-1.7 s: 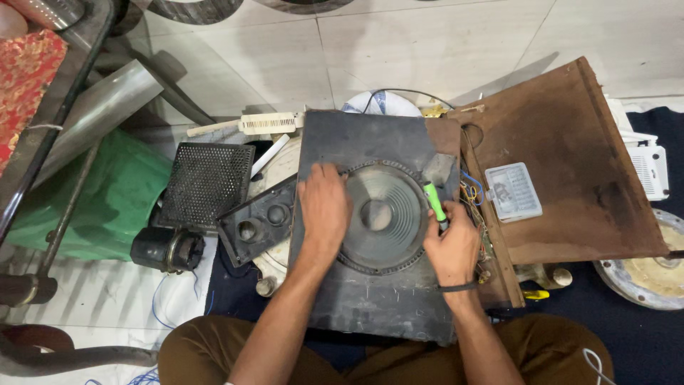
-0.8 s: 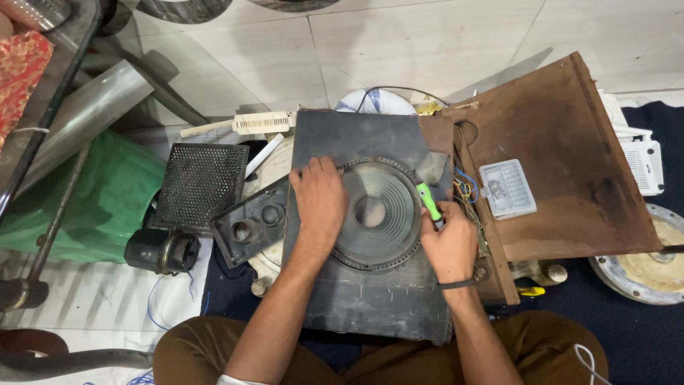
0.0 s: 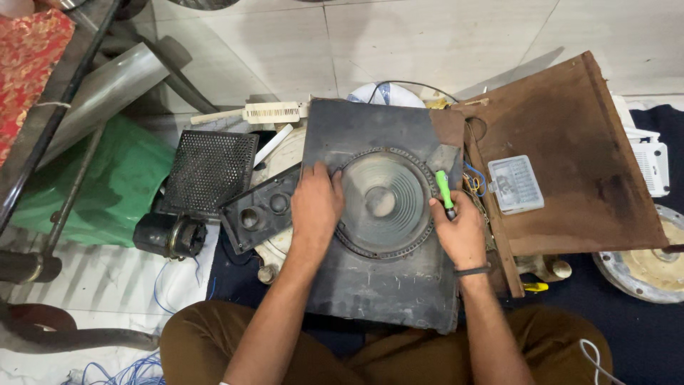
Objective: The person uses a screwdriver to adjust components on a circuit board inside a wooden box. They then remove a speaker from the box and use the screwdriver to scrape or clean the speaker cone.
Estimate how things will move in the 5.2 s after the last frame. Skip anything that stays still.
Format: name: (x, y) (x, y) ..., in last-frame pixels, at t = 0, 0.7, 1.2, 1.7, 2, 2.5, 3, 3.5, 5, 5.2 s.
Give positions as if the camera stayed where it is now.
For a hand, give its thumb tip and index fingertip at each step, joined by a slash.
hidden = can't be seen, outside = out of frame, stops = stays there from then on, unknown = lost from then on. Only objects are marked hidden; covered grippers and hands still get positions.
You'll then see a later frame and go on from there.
left hand: (339, 173)/(323, 173) (339, 173)/(321, 179) (337, 177)/(320, 182) (335, 170)/(320, 176) (336, 172)/(318, 177) (338, 173)/(320, 178) (337, 173)/(319, 187) (344, 166)/(329, 179) (329, 185)/(314, 194) (330, 185)/(317, 193)

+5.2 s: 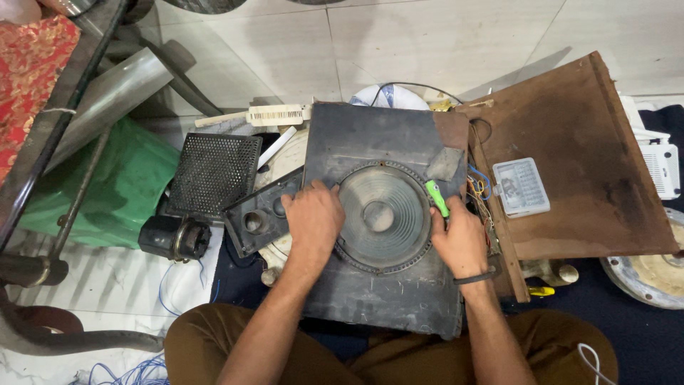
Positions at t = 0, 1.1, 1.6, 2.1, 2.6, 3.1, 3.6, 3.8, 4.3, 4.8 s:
green-handled screwdriver: (439, 201) (442, 203) (441, 209) (434, 227) (427, 238) (453, 200) (437, 199) (439, 201) (436, 207) (435, 210)
left hand: (335, 188)/(322, 196) (339, 189)/(332, 186) (339, 192)/(343, 176) (358, 171)/(366, 160) (381, 164)/(382, 157) (348, 192)/(332, 160) (347, 221)/(315, 184) (346, 220)/(308, 182) (342, 217)/(312, 185) (339, 215)/(323, 207)
right hand: (434, 210)/(446, 213) (428, 209)/(448, 213) (434, 219)/(447, 221) (430, 244)/(444, 244) (424, 259)/(437, 258) (438, 202)/(450, 185) (431, 204)/(434, 182) (433, 203)/(437, 187) (431, 212)/(434, 189) (431, 214)/(434, 190)

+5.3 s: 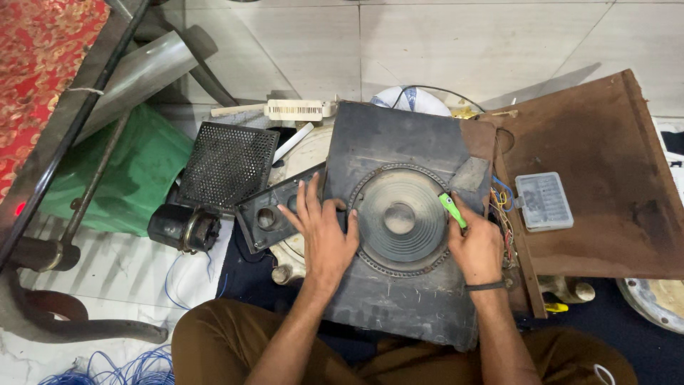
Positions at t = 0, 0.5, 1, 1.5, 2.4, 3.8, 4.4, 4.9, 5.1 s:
round gray speaker driver: (400, 219) (403, 220) (404, 218) (415, 231) (404, 220) stops
green-handled screwdriver: (454, 213) (463, 210) (481, 208) (491, 209) (474, 206) (458, 210) stops
left hand: (355, 214)/(342, 209) (362, 215)/(361, 220) (366, 201)/(349, 184) (376, 207)/(366, 196) (358, 208)/(353, 186) (357, 203)/(362, 186) (360, 193)/(355, 183) stops
right hand: (453, 216)/(454, 194) (455, 212)/(468, 209) (457, 209)/(465, 208) (470, 223)/(476, 220) (458, 211)/(467, 209) (457, 215)/(463, 207) stops

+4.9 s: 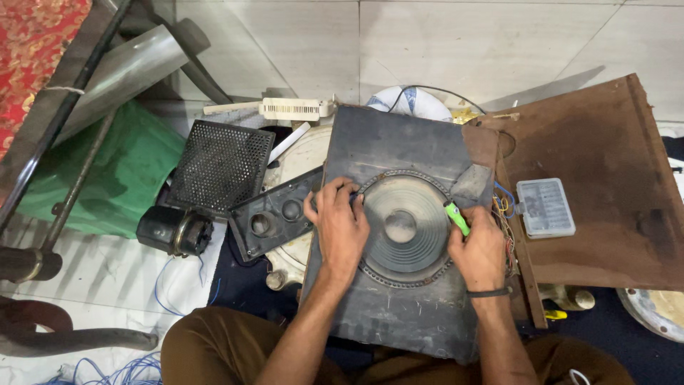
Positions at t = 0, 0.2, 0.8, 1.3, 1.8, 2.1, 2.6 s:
green-handled screwdriver: (457, 219) (458, 221) (492, 216) (478, 216) (473, 216) (466, 215) (463, 214)
left hand: (359, 200)/(355, 189) (359, 200)/(356, 189) (362, 199)/(357, 187) (373, 212)/(369, 192) (371, 217)/(374, 194) (362, 213)/(369, 190) (363, 212)/(369, 188)
right hand: (459, 224)/(465, 215) (458, 226)/(465, 218) (477, 210)/(471, 210) (463, 216)/(471, 212) (452, 222)/(472, 214) (455, 220)/(471, 212) (455, 218)/(471, 213)

